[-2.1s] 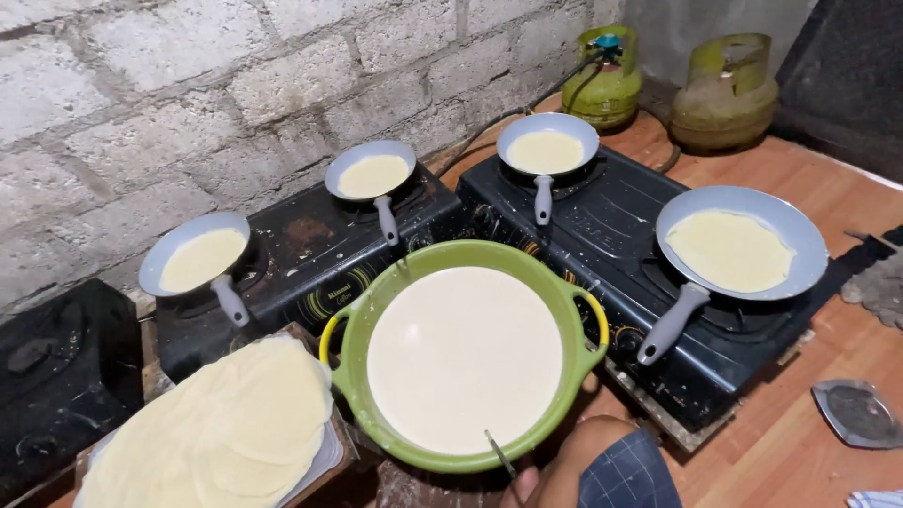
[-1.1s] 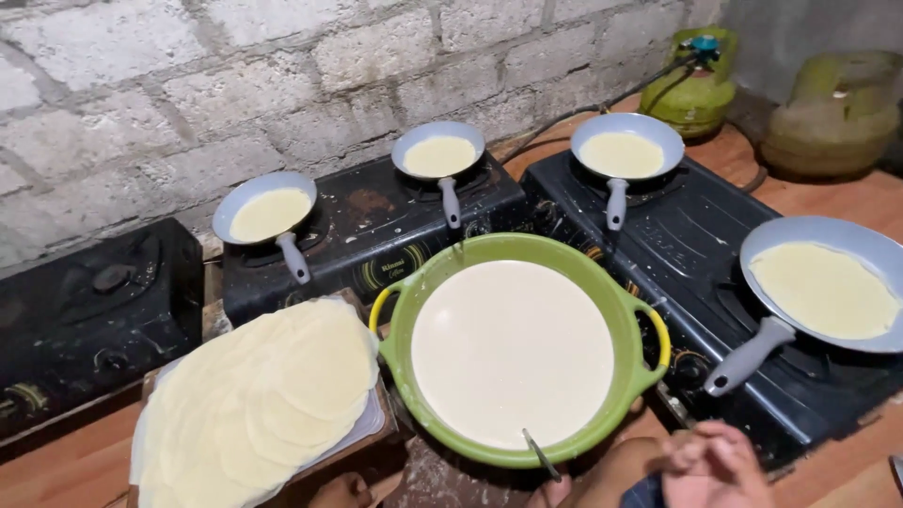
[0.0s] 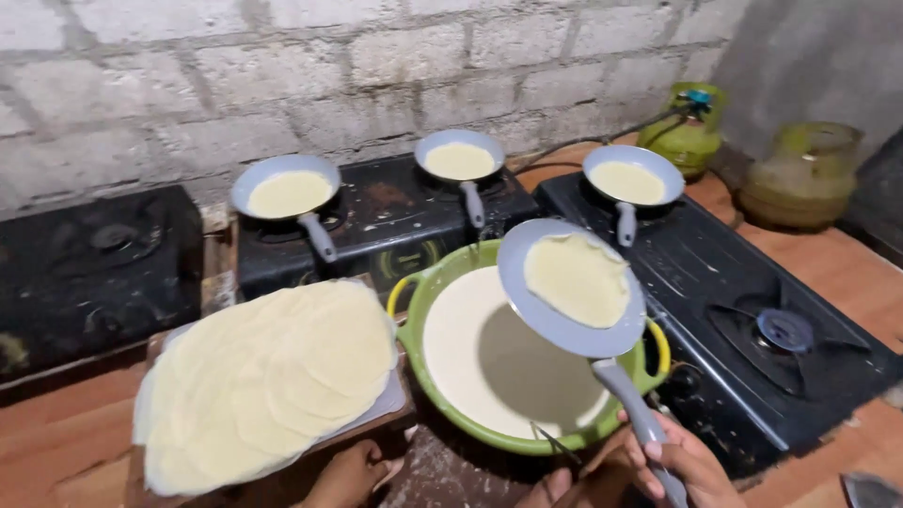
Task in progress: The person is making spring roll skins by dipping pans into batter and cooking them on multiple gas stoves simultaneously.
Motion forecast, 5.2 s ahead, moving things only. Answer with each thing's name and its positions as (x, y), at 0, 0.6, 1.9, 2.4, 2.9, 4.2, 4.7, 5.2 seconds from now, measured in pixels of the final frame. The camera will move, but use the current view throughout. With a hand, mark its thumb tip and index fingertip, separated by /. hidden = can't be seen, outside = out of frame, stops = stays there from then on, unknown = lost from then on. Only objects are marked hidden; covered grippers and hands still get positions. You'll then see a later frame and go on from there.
large grey frying pan: (571, 288) (363, 273) (803, 316) (803, 316) (803, 316) (803, 316) (803, 316) hidden
grey frying pan: (634, 175) (634, 175) (634, 175) (641, 168) (563, 179) (600, 150) (627, 165) (608, 170)
round spring roll skin: (576, 279) (310, 303) (318, 335) (318, 335) (318, 335) hidden hidden hidden
round spring roll skin: (626, 181) (626, 181) (626, 181) (634, 174) (563, 173) (320, 326) stops
left hand: (385, 469)/(375, 464) (348, 491)/(342, 480) unknown
right hand: (651, 444)/(625, 413) (410, 435)/(407, 381) (836, 380)/(863, 363) (646, 202)/(648, 202) (590, 260)/(587, 259) (612, 231)/(615, 224) (633, 211)/(631, 214) (469, 190)/(471, 188)

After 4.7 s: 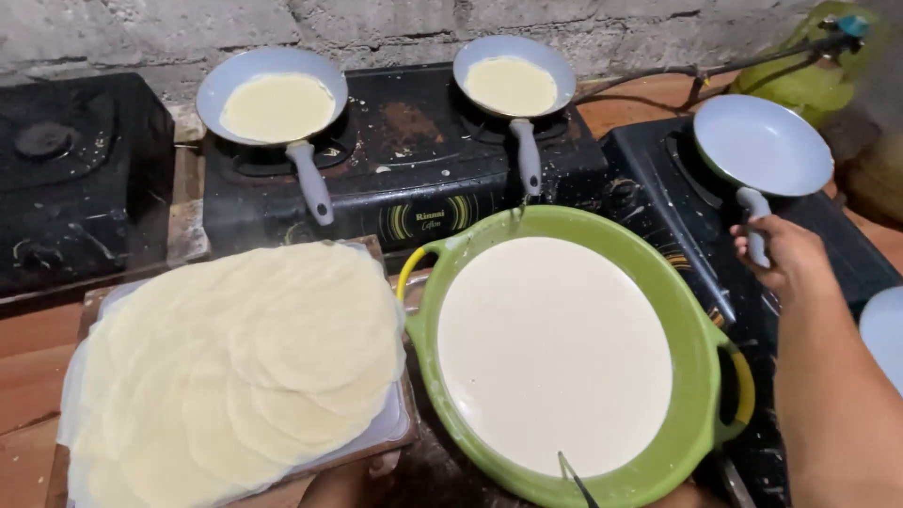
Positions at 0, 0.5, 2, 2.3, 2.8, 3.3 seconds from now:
grey frying pan: (272, 96) (272, 96) (272, 96) (272, 96) (272, 96) (283, 170)
round spring roll skin: (509, 86) (525, 86) (320, 336) stops
round spring roll skin: (278, 106) (278, 106) (278, 106) (278, 106) (278, 106) (285, 163)
right hand: (762, 220)/(755, 220) (539, 158)/(541, 154) (537, 170)/(536, 171) (525, 154)/(531, 157) (353, 167)/(371, 148) (335, 275)/(341, 277)

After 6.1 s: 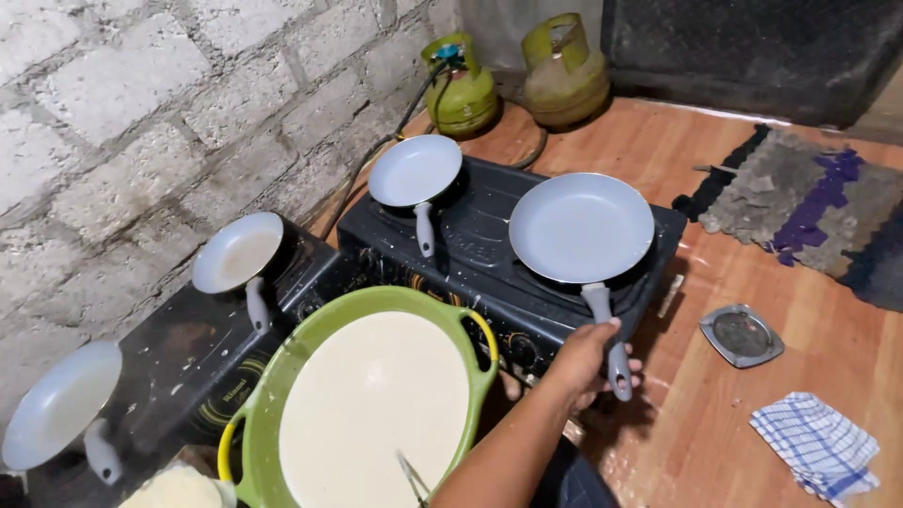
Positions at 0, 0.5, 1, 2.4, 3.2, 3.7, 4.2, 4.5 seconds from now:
large grey frying pan: (581, 229) (372, 267) (181, 468) (236, 505) outside (191, 358) (582, 213) (590, 195)
long-handled metal ladle: (413, 477) (453, 436) (455, 439) (387, 457) (441, 447) (464, 443) (480, 455) (477, 445)
left hand: (610, 328)/(613, 335) (378, 425)/(377, 408) outside outside outside outside/(229, 503) (543, 327)/(548, 310) (552, 293)/(551, 277)

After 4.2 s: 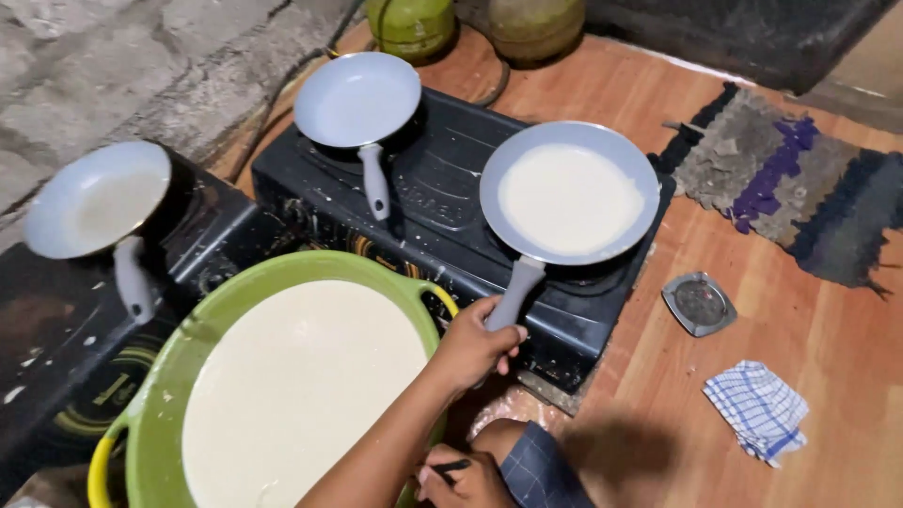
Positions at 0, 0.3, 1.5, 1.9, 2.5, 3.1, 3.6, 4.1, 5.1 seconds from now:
large grey frying pan: (570, 193) (585, 179) (573, 223) stops
grey frying pan: (357, 99) (357, 99) outside outside outside outside outside (73, 491) (319, 109)
long-handled metal ladle: (440, 467) (437, 443) outside outside outside outside outside (351, 480) (392, 410)
left hand: (519, 337)/(520, 309) (527, 290)/(520, 264) outside outside outside outside outside outside (346, 183)/(340, 186)
right hand: (434, 473)/(426, 475) (428, 442)/(426, 446) outside outside outside outside outside outside/(514, 507) (431, 405)/(423, 405)

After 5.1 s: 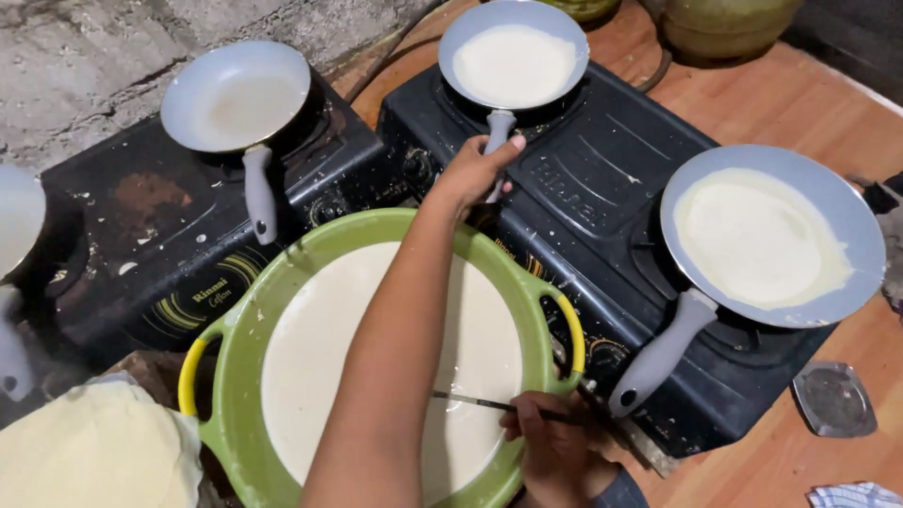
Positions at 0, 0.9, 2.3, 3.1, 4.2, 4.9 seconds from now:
grey frying pan: (512, 55) (496, 90) stops
grey frying pan: (236, 96) (120, 342) (327, 489) outside (234, 268) (198, 113)
long-handled metal ladle: (483, 402) outside outside outside (520, 382) (408, 428)
left hand: (509, 148)/(489, 147) outside outside outside outside (194, 204)/(179, 211)
right hand: (528, 412)/(517, 408) outside outside outside outside (495, 446)/(482, 441)

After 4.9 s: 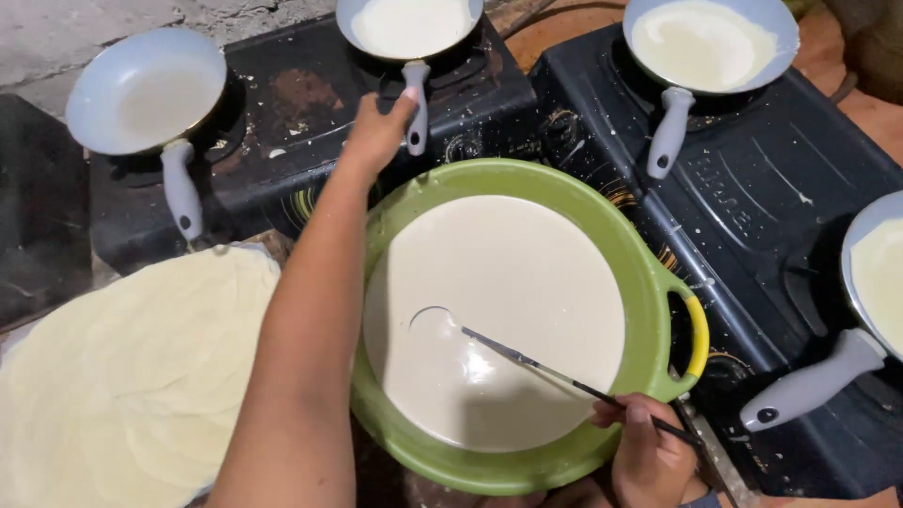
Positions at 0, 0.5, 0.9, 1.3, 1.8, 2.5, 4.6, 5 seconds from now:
grey frying pan: (145, 92) (147, 118) (192, 239) (327, 319) (519, 437) (459, 427) (132, 90) (150, 113)
long-handled metal ladle: (543, 368) (592, 411) outside outside outside outside hidden (563, 389)
left hand: (405, 101)/(379, 108) (142, 263)/(152, 259) outside outside outside outside (169, 237)/(166, 229) (187, 201)/(178, 202)
right hand: (638, 411)/(621, 403) (649, 483)/(645, 466) outside outside outside outside unknown

